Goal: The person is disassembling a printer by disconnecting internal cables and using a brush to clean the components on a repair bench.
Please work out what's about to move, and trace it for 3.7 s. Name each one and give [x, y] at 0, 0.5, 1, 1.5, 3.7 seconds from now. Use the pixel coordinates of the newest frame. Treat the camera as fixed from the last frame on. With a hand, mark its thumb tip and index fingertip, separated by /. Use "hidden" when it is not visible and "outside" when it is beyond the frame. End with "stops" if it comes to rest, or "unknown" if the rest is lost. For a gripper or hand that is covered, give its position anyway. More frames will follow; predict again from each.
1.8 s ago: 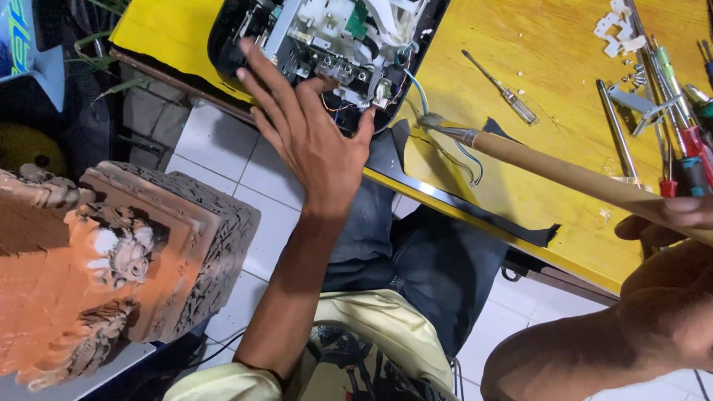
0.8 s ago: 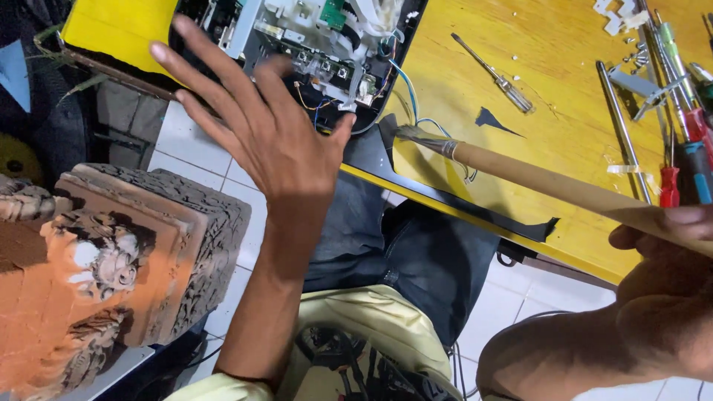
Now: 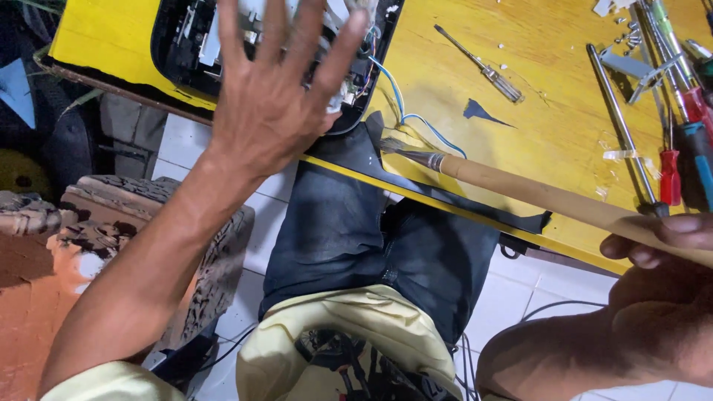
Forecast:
long wooden-handled paintbrush: [546, 197] [545, 197] [542, 190] [516, 215] [368, 198]
opened black printer chassis: [284, 39] [283, 36] [288, 30] [287, 39] outside
left hand: [327, 74]/[351, 18] [342, 100]/[347, 11] [334, 80]/[349, 2] [328, 120]/[323, 12] [298, 119]/[304, 121]
right hand: [708, 270]/[677, 232] [711, 250]/[658, 231] outside/[646, 254] [566, 261]/[566, 263] [440, 269]/[412, 258]

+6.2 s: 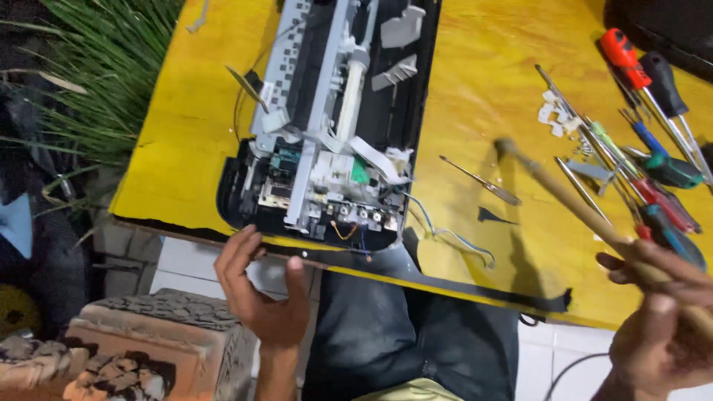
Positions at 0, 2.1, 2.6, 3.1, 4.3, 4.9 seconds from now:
long wooden-handled paintbrush: [596, 223] hidden hidden hidden outside [630, 24]
opened black printer chassis: [340, 100] [354, 80] [362, 87] [363, 78] [430, 54] [360, 82]
left hand: [292, 261]/[258, 237] [340, 250]/[282, 211] [340, 251]/[284, 219] [335, 254]/[284, 222] [283, 232]/[210, 221] [313, 207]/[271, 179]

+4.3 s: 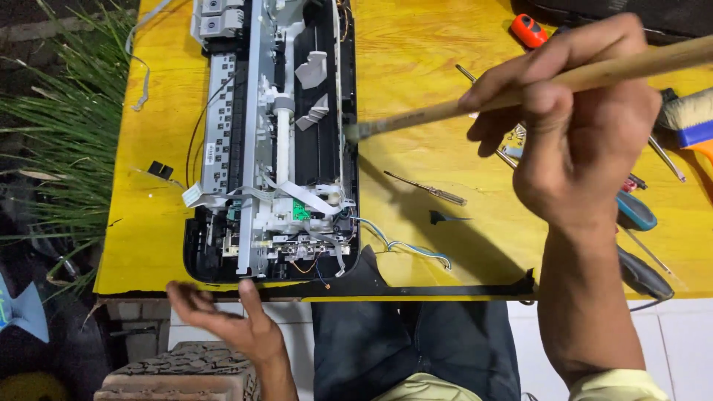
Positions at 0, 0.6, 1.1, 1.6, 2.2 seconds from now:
long wooden-handled paintbrush: [529, 91] [427, 66] [418, 76] [339, 61] [413, 35]
opened black printer chassis: [276, 125] [254, 145] [223, 146] [203, 147] [202, 129]
left hand: [240, 282]/[172, 287] [273, 249]/[229, 231] [218, 230]/[198, 203] [204, 222]/[189, 208] [195, 223]/[160, 181]
right hand: [528, 82]/[529, 80] outside [454, 10]/[453, 16] [316, 56]/[338, 36] [363, 29]/[366, 52]

